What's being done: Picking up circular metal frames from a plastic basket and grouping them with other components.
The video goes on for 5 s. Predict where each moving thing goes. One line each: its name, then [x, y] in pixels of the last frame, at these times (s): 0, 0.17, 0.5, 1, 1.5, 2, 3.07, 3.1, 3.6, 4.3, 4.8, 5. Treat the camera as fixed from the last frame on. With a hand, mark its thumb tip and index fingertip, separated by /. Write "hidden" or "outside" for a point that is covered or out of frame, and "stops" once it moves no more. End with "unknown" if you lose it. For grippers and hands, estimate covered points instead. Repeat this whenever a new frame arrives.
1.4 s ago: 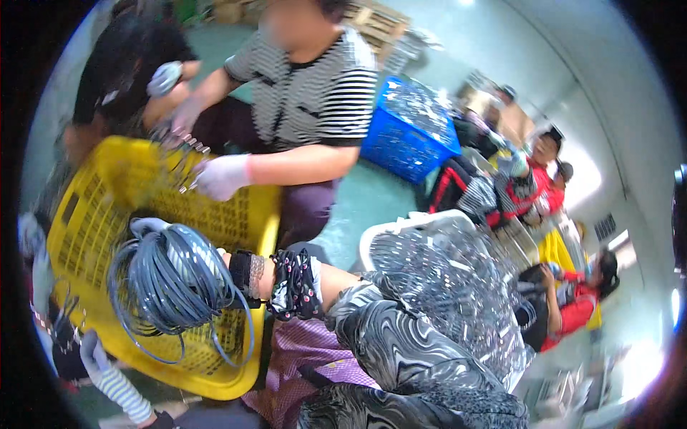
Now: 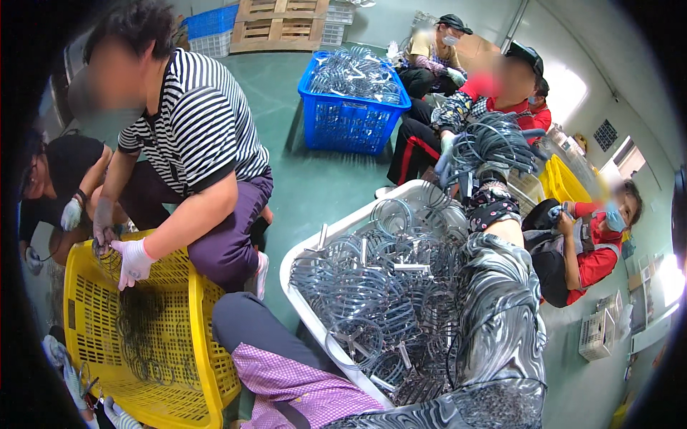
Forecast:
bundle of gray rings: [491, 150] [482, 152] [504, 157] [478, 118] hidden hidden hidden hidden hidden hidden hidden hidden
circular metal frame with gray rings: [86, 388] [90, 397] [87, 376] [85, 390] [102, 364] [104, 367] [164, 398] [165, 400] [170, 384] [147, 359] stops
left hand: [111, 401]/[112, 395] [116, 409]/[113, 404] [115, 400]/[110, 393] [120, 414]/[114, 408] [122, 388]/[119, 383] [137, 391]/[128, 383] [122, 398]/[133, 384] [124, 400]/[136, 386] [144, 389]/[151, 381] [138, 388]/[133, 379] [149, 389]/[140, 384] [149, 389]/[141, 383]
right hand: [142, 241]/[132, 286] [141, 255]/[130, 296] [139, 236]/[133, 269] [447, 126]/[438, 123] [112, 224]/[120, 264] [159, 397]/[139, 370] [186, 406]/[192, 407] [190, 407]/[195, 408] [192, 391]/[182, 389] [169, 374]/[178, 380] stops

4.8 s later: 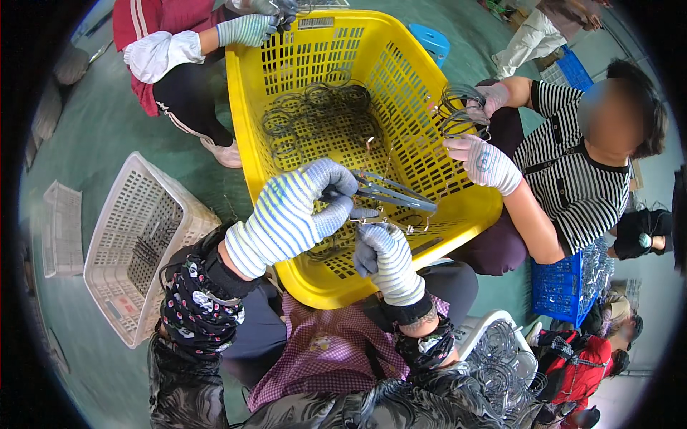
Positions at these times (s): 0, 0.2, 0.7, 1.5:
left hand: [351, 207]/[350, 189] [345, 202]/[347, 186] [337, 196]/[347, 180] [343, 184]/[345, 157]
right hand: [369, 223]/[364, 234] [368, 223]/[359, 230] [367, 233]/[365, 252] [374, 223]/[360, 222]

